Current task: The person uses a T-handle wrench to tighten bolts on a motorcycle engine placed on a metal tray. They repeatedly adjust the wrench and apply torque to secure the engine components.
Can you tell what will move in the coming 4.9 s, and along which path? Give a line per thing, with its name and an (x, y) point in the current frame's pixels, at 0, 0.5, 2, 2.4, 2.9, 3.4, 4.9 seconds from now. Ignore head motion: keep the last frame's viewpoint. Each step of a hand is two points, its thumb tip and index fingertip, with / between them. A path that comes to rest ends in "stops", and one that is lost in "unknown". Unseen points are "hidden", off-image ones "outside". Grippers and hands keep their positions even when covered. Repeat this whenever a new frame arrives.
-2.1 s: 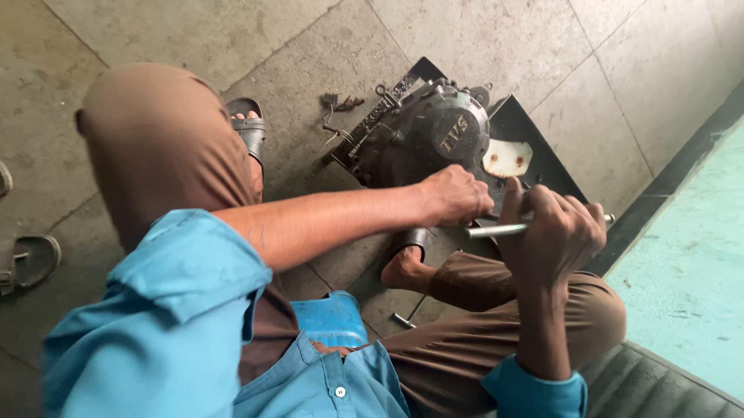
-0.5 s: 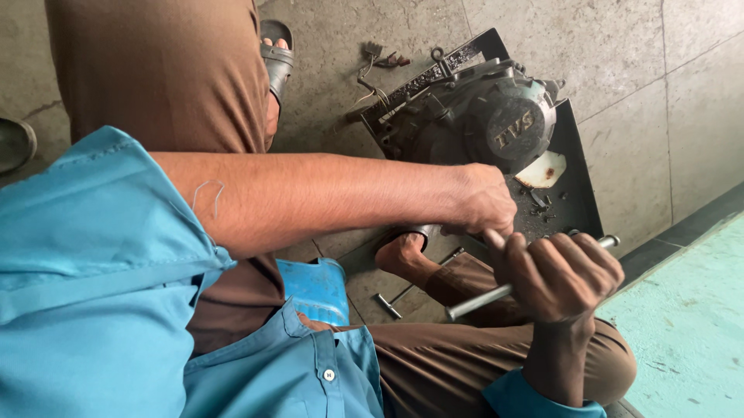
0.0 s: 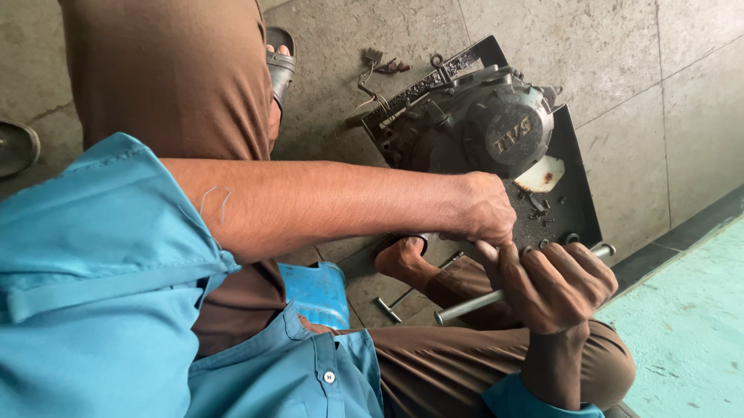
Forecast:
long steel T-handle wrench: (505, 267) (500, 267) (497, 280) (501, 253) (488, 244) (466, 236) hidden
left hand: (466, 239)/(476, 237) (474, 237)/(476, 234) (483, 246)/(470, 242) (467, 223)/(472, 233) (444, 223)/(445, 212) (459, 193)/(457, 194) (455, 186)/(459, 186)
right hand: (490, 242)/(503, 250) (487, 247)/(501, 252) (457, 290)/(482, 256) (505, 224)/(523, 268) (500, 252)/(494, 244) (466, 248)/(450, 225) (433, 139)/(419, 99)

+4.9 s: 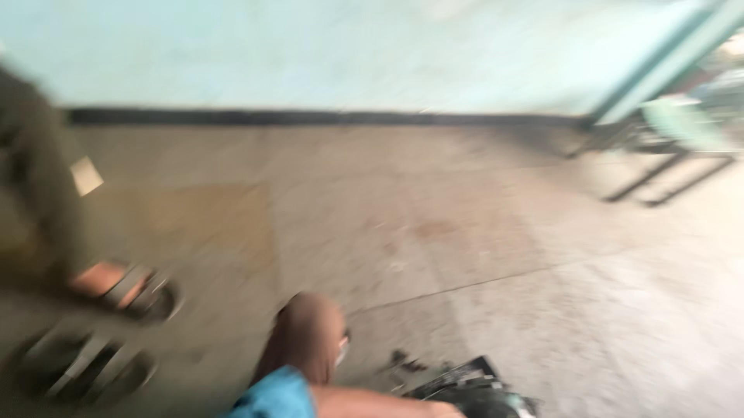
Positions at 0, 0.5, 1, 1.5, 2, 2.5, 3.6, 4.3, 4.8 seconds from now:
long steel T-handle wrench: hidden hidden (489, 415) outside outside outside outside outside outside
right hand: (464, 393)/(453, 362) (469, 359)/(465, 333) (476, 396)/(473, 363) (530, 413)/(546, 377) outside outside outside outside outside

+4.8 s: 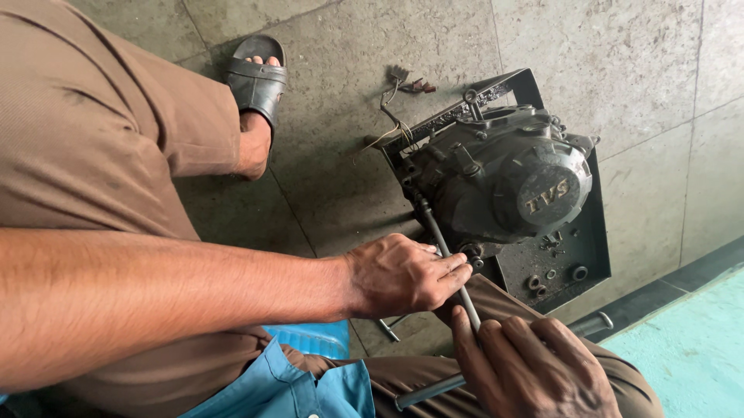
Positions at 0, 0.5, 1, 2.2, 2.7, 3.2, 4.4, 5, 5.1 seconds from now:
long steel T-handle wrench: (467, 304) (462, 303) (466, 303) (484, 269) (493, 236) (491, 235) (513, 193) (560, 211) (558, 211)
left hand: (442, 282)/(463, 261) (442, 283)/(458, 261) (442, 282)/(459, 261) (419, 301)/(468, 217) (425, 305)/(476, 230) (435, 300)/(480, 226) (441, 266)/(480, 199) (498, 294)/(575, 224) (496, 293)/(572, 226)
right hand: (476, 346)/(463, 316) (472, 340)/(461, 315) (482, 339)/(463, 315) (495, 282)/(487, 264) (505, 276)/(500, 255) (520, 280)/(503, 252) (528, 190)/(548, 202) (590, 216)/(604, 215) (594, 211)/(603, 212)

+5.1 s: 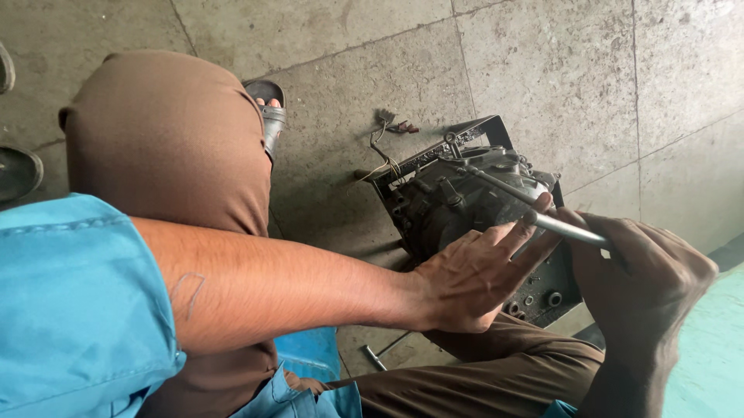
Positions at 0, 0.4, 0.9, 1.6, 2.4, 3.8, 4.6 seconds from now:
long steel T-handle wrench: (546, 214) (554, 216) (561, 226) (569, 226) (540, 250) (574, 180) (573, 164)
left hand: (498, 291)/(561, 220) (493, 291)/(560, 225) (483, 293)/(555, 239) (486, 301)/(546, 230) (465, 276)/(504, 228) (538, 161)/(542, 167) (520, 166)/(518, 164)
right hand: (574, 212)/(581, 212) (585, 220)/(591, 214) (571, 229)/(583, 222) (571, 210)/(578, 219) (553, 265)/(526, 234) (605, 185)/(599, 190) (594, 141)/(597, 199)

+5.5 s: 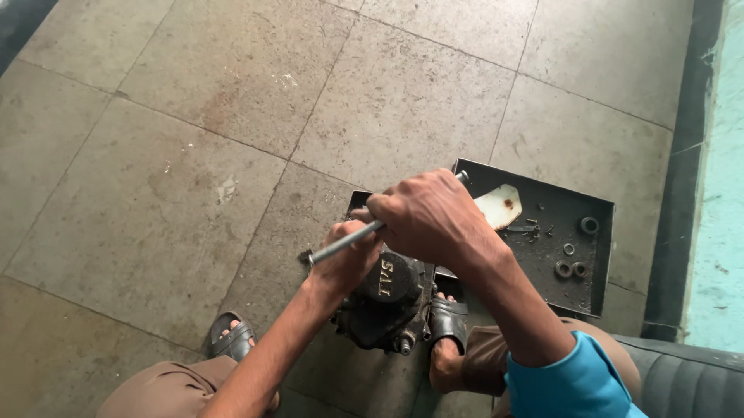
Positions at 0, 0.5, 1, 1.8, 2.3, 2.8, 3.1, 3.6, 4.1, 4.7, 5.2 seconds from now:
long steel T-handle wrench: (378, 226) (379, 242) (379, 191) (400, 234) (418, 245) (411, 200) (400, 237) (412, 236) (417, 246) (416, 244) (422, 234)
left hand: (380, 233)/(376, 233) (383, 246)/(380, 243) (395, 226)/(386, 236) (409, 236)/(405, 235) (425, 241)/(413, 249) (413, 223)/(406, 234) (416, 244)/(413, 245) (416, 245)/(413, 242) (416, 245)/(411, 248) (415, 242)/(412, 245) (426, 234)/(416, 237)
right hand: (363, 218)/(400, 228) (361, 249)/(389, 226) (345, 184)/(387, 213) (370, 207)/(423, 221) (387, 269)/(420, 226) (369, 201)/(425, 205) (363, 259)/(413, 225) (376, 249)/(420, 225) (384, 253)/(433, 239) (382, 249)/(430, 237) (400, 275)/(433, 215)

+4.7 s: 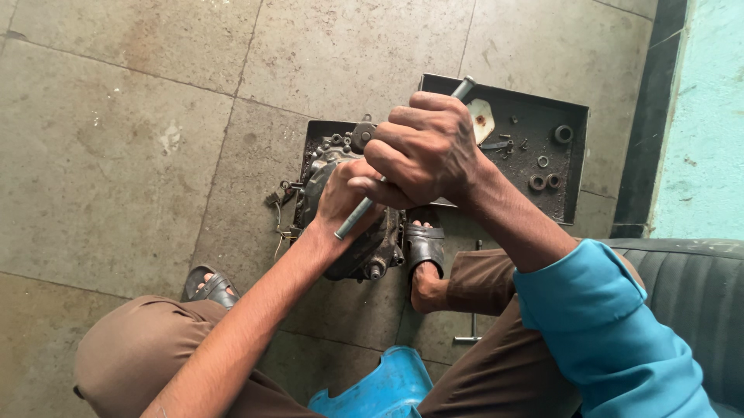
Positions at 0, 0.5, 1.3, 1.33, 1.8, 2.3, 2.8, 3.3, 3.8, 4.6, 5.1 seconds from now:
long steel T-handle wrench: (389, 176) (396, 165) (412, 134) (412, 133) (420, 177) (436, 145) (459, 161) (459, 160) (437, 160) (461, 159) (482, 189)
left hand: (391, 178)/(387, 181) (402, 168)/(392, 172) (416, 155)/(405, 164) (416, 155)/(404, 166) (416, 149)/(404, 175) (427, 149)/(434, 155) (451, 178)/(448, 174) (436, 177)/(442, 175) (425, 165)/(433, 172) (450, 169)/(461, 163) (462, 193)/(471, 191)
right hand: (347, 180)/(402, 165) (370, 209)/(405, 140) (370, 122)/(421, 123) (368, 122)/(420, 124) (386, 123)/(428, 149) (402, 120)/(455, 137) (422, 132)/(474, 144) (424, 133)/(468, 141) (385, 145)/(423, 141) (432, 141)/(474, 166) (444, 162)/(493, 179)

